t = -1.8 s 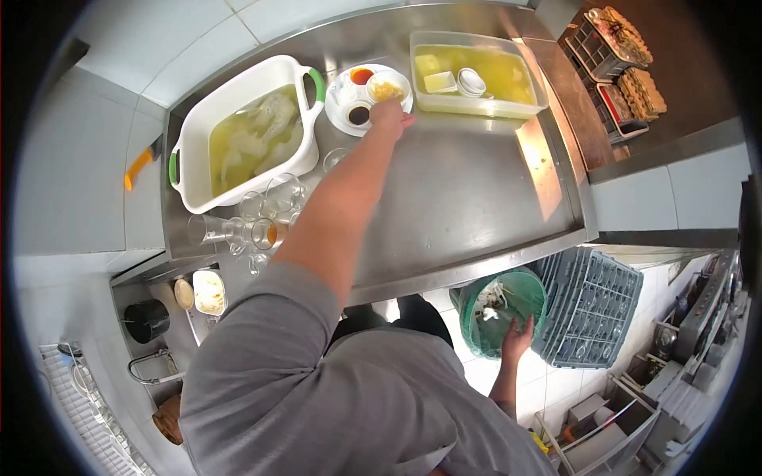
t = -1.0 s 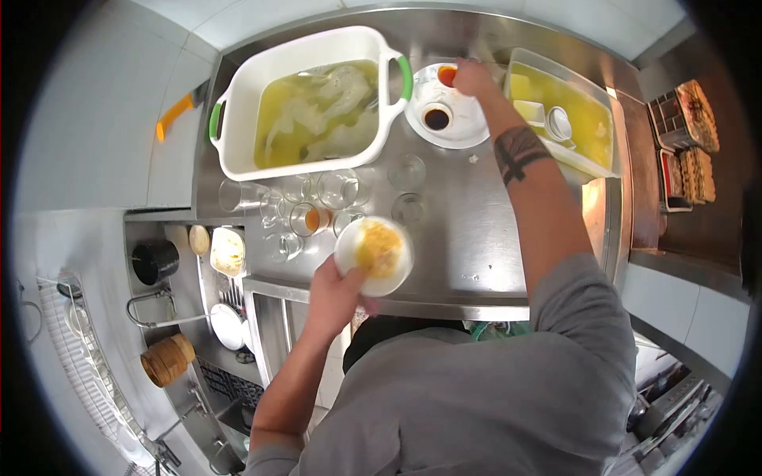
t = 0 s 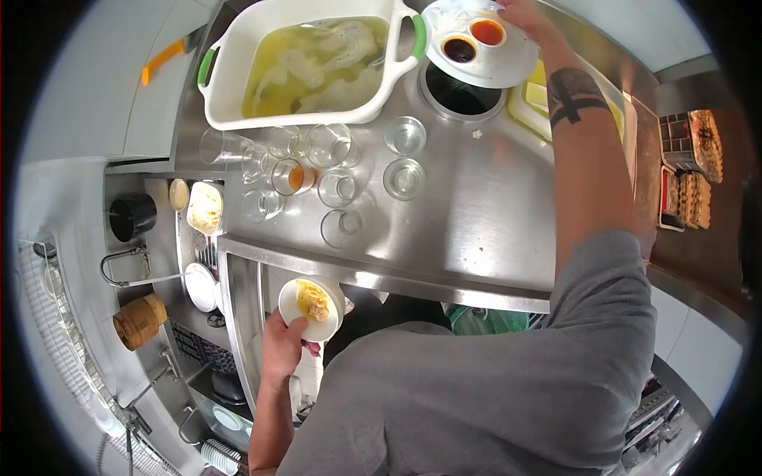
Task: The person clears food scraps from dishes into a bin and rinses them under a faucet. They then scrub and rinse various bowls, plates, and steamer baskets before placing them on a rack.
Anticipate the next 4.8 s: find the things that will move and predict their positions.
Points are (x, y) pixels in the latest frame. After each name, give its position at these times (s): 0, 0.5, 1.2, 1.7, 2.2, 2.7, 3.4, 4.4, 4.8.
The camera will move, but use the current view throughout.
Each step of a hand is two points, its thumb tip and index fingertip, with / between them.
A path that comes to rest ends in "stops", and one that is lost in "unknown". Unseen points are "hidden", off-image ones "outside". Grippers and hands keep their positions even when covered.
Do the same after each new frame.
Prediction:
small white bowl: (310, 308) (291, 304) (195, 294) (251, 291) (455, 391) (464, 372) (183, 233) hidden hidden
white round plate: (479, 42) (520, 98) (494, 212) (476, 228) stops
small cup for dark sauce: (458, 50) (500, 99) (479, 198) (472, 202) (464, 207) (456, 211) stops
small cup for red sauce: (487, 32) (533, 92) (497, 219) (477, 236) (478, 237) (478, 237) (478, 237) (477, 234) (490, 257)
left hand: (304, 316)/(310, 310) (273, 318)/(279, 313) (188, 307)/(193, 305) (225, 294)/(227, 286) (464, 385)/(453, 383) (447, 366)/(449, 356) (182, 246)/(187, 245) (175, 232)/(174, 229) (451, 237)/(457, 204)
right hand: (503, 14)/(498, 8) (552, 64)/(550, 53) (525, 208)/(529, 199) (518, 235)/(528, 224) (461, 400)/(458, 396) (505, 387)/(506, 383) (466, 336)/(465, 338) (457, 248)/(488, 221) (481, 274)/(505, 248)

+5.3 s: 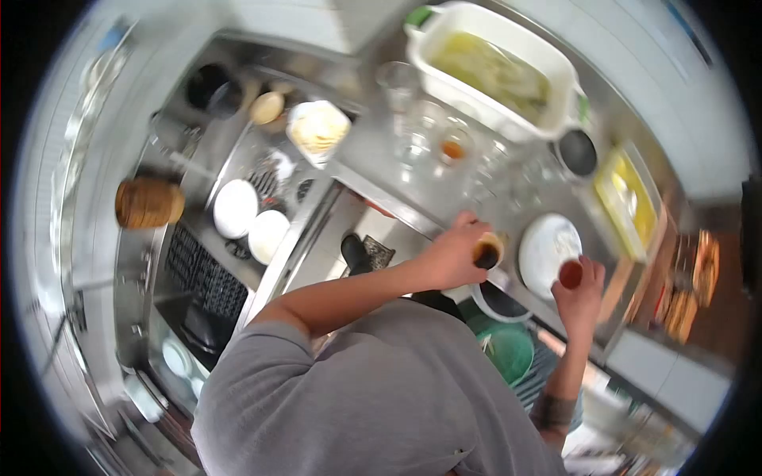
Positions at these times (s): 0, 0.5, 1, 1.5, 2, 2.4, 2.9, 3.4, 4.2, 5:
small cup for dark sauce: (487, 251) (224, 170) (223, 177) (222, 179) (223, 181) (218, 178) (212, 174) hidden hidden hidden
small cup for red sauce: (570, 275) (316, 156) (248, 165) (216, 171) (215, 173) (213, 174) (212, 168) (329, 163) (611, 201) hidden
left hand: (477, 263)/(482, 223) (216, 167)/(213, 167) (201, 172)/(203, 167) (195, 181)/(202, 174) (187, 183)/(204, 169) (181, 182)/(200, 164) (193, 177)/(196, 167) (205, 165)/(204, 161) (221, 163)/(218, 163) (547, 238)/(537, 229)
right hand: (562, 282)/(583, 254) (292, 167)/(291, 135) (191, 181)/(200, 172) (208, 172)/(211, 169) (203, 180)/(214, 177) (200, 178)/(210, 171) (201, 170)/(208, 162) (194, 167)/(198, 159) (614, 201)/(621, 198) (561, 256)/(567, 244)

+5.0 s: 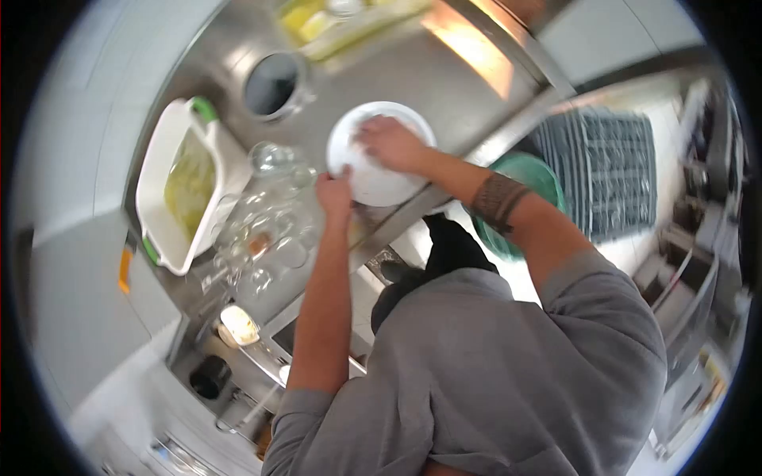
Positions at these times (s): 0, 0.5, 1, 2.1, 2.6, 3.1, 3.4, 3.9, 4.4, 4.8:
white round plate: (381, 154) (387, 130) (261, 283) (279, 371) (295, 387) stops
left hand: (350, 160)/(341, 166) (355, 144)/(352, 141) (240, 323)/(245, 300) (309, 382)/(321, 383) (306, 387)/(311, 392) (254, 398)/(252, 396) (265, 383)/(267, 384) (252, 364)/(252, 364) (274, 375)/(268, 375) (240, 390)/(234, 389)
right hand: (374, 147)/(360, 136) (540, 199)/(548, 182) (267, 259)/(260, 236) (265, 368)/(261, 360) (276, 388)/(271, 377) (262, 413)/(262, 413) (250, 368)/(248, 365) (299, 221)/(294, 215) (301, 222)/(300, 215) (325, 196)/(326, 188)

